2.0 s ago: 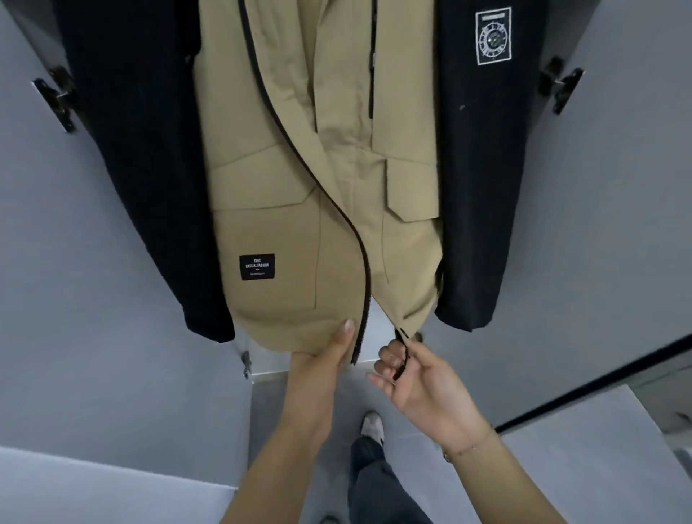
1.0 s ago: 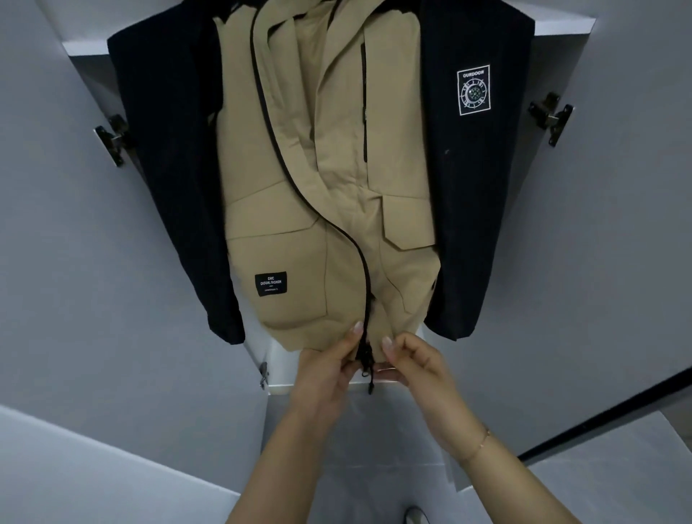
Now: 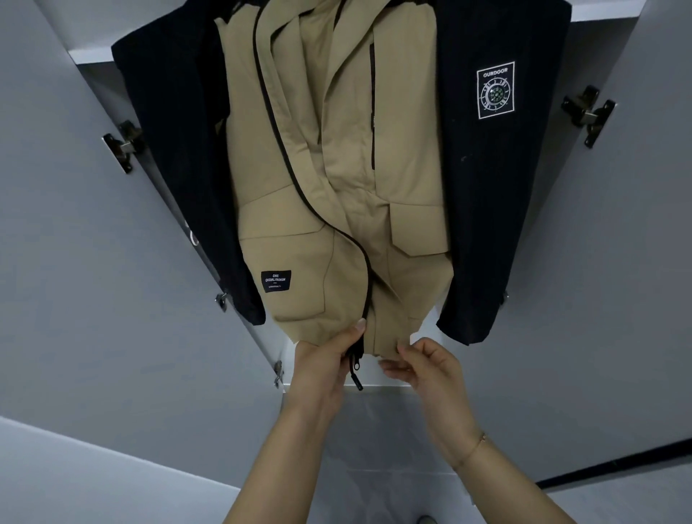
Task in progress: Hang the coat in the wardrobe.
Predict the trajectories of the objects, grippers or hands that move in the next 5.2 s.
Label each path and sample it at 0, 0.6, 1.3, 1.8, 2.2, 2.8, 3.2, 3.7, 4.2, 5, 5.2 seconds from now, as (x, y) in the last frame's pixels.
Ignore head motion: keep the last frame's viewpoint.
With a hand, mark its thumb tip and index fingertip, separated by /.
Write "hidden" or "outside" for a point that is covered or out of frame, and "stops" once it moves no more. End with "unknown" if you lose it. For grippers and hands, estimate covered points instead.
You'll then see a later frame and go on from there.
tan and black coat: (341, 173) (336, 174) (337, 169) (340, 169) (342, 172) (341, 184) (334, 173) (337, 190) (329, 181) (305, 193) (308, 189)
left hand: (364, 323)/(357, 313) (336, 328)/(340, 342) (354, 309)/(357, 300) (364, 321)/(367, 312) (368, 342)/(366, 332) (362, 375)/(362, 376) (352, 346)/(354, 338) (349, 396)/(348, 392) (318, 375)/(302, 375) (347, 291)/(325, 299) (336, 269)/(322, 265)
right hand: (399, 344)/(394, 359) (384, 342)/(377, 338) (381, 326)/(383, 315) (393, 324)/(393, 313) (392, 335)/(389, 323) (380, 349)/(375, 366) (354, 332)/(361, 355) (372, 273)/(378, 283) (337, 194)/(344, 196) (294, 73)/(309, 72) outside

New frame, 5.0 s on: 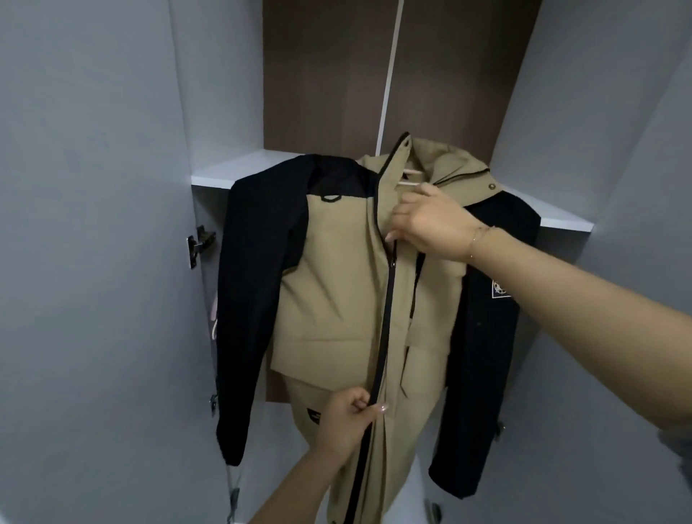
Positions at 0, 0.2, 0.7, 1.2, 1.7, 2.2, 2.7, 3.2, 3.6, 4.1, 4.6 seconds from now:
tan and black coat: (368, 313) (370, 310) (389, 286) (401, 259) (413, 243) (405, 231) (421, 255) (425, 377) (421, 471) (465, 484) (481, 453)
pink plastic hanger: (411, 178) hidden hidden hidden hidden hidden (424, 167) (451, 265) (484, 365) (482, 365) (536, 362)
left hand: (385, 407)/(367, 413) (378, 383)/(367, 378) (398, 254)/(403, 256) (386, 250)/(395, 250) (416, 201)/(406, 207) (380, 171)/(352, 169) (382, 176)/(371, 187) (398, 280)/(384, 292) (339, 322)/(343, 342) (406, 357)/(402, 373) (450, 315)/(452, 319)
right hand: (386, 231)/(390, 230) (405, 183)/(413, 188) (403, 194)/(411, 197) (434, 130)/(434, 138) (432, 106)/(433, 115) (438, 124)/(443, 150) (446, 173)/(440, 156) (432, 268)/(443, 289) (464, 356)/(486, 378) (476, 356)/(467, 343) (534, 384)/(534, 400)

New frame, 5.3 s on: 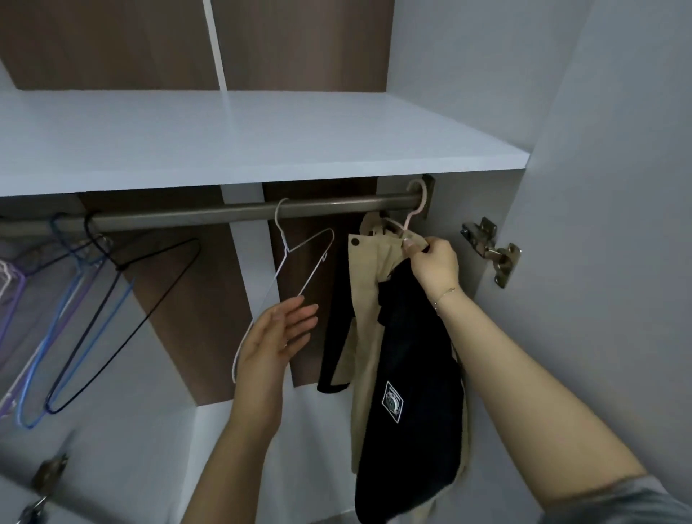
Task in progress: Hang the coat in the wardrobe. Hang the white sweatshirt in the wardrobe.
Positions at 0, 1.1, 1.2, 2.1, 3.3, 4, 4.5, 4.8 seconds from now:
tan and black coat: (400, 367) (385, 342) stops
left hand: (280, 312)/(301, 300) (327, 394)/(336, 363) (333, 442)/(348, 410) unknown
right hand: (408, 239)/(407, 248) (409, 438)/(390, 419) (421, 520)/(403, 491) unknown

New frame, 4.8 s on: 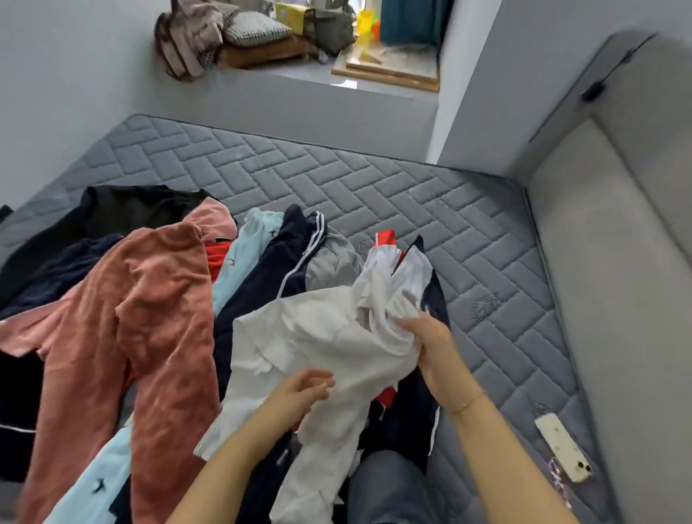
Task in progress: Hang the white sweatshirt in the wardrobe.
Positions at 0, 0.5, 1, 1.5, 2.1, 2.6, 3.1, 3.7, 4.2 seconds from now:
white sweatshirt with red stripes: (324, 357) outside outside hidden hidden hidden hidden hidden hidden
left hand: (326, 386)/(334, 376) (330, 476)/(336, 419) outside unknown
right hand: (395, 321)/(384, 312) (429, 458)/(373, 410) outside unknown

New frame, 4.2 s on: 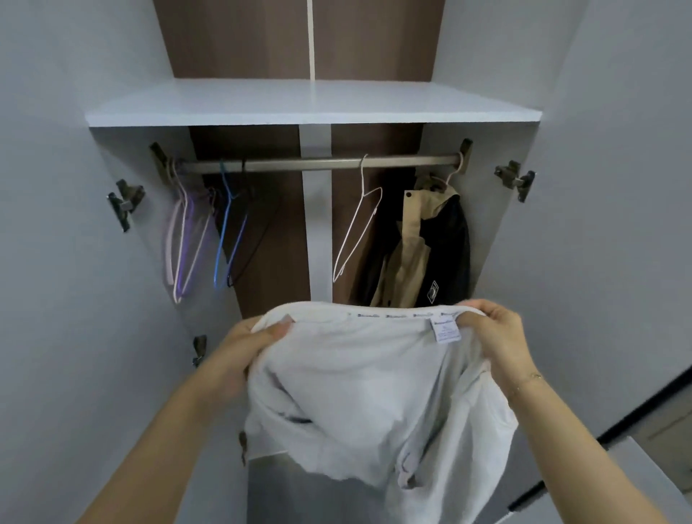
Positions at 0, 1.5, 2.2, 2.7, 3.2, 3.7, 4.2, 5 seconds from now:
white sweatshirt with red stripes: (378, 400) (310, 306) (274, 447) (301, 510) (376, 457) (356, 421) (313, 407) (357, 396)
white wire hanger: (360, 216) (376, 278) (383, 407) (400, 428) (385, 429) (371, 355) (294, 264) (281, 303)
left hand: (294, 323)/(304, 326) (300, 274)/(281, 260) (284, 355)/(295, 337) (272, 415)/(274, 403) (343, 386)/(349, 395) (310, 341)/(298, 337) (260, 269)/(260, 262) (251, 354)/(259, 347)
right hand: (456, 318)/(451, 312) (378, 248)/(376, 264) (380, 368)/(383, 402) (394, 387)/(403, 424) (381, 385)/(383, 414) (377, 332)/(371, 350) (336, 432)/(338, 385) (396, 280)/(384, 276)

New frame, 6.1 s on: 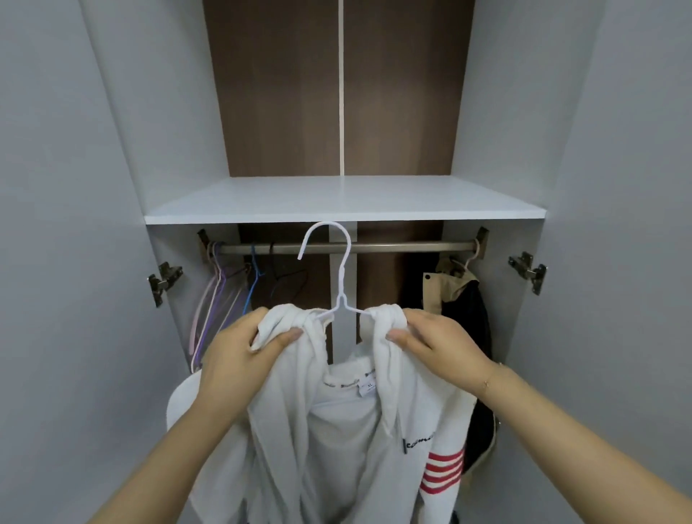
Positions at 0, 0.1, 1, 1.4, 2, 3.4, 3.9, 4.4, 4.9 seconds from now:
white sweatshirt with red stripes: (335, 427) (331, 417) (359, 208) (361, 199) (364, 230) (357, 274) (351, 277) (353, 288) (359, 307)
white wire hanger: (342, 308) (339, 302) (386, 75) (372, 126) (364, 171) hidden hidden hidden hidden
left hand: (295, 326)/(284, 335) (307, 308)/(304, 311) (329, 125)/(294, 73) (337, 137)/(323, 135) (346, 177)/(332, 166) (352, 394)/(352, 388) (339, 396)/(335, 390) (331, 448)/(323, 430) (370, 453)/(374, 432)
right hand: (389, 331)/(400, 340) (373, 319)/(392, 330) (417, 98)/(442, 123) (391, 128)/(404, 128) (394, 174)/(385, 179) (367, 416)/(360, 405) (368, 427)/(361, 430) (380, 481)/(371, 479) (395, 474)/(390, 468)

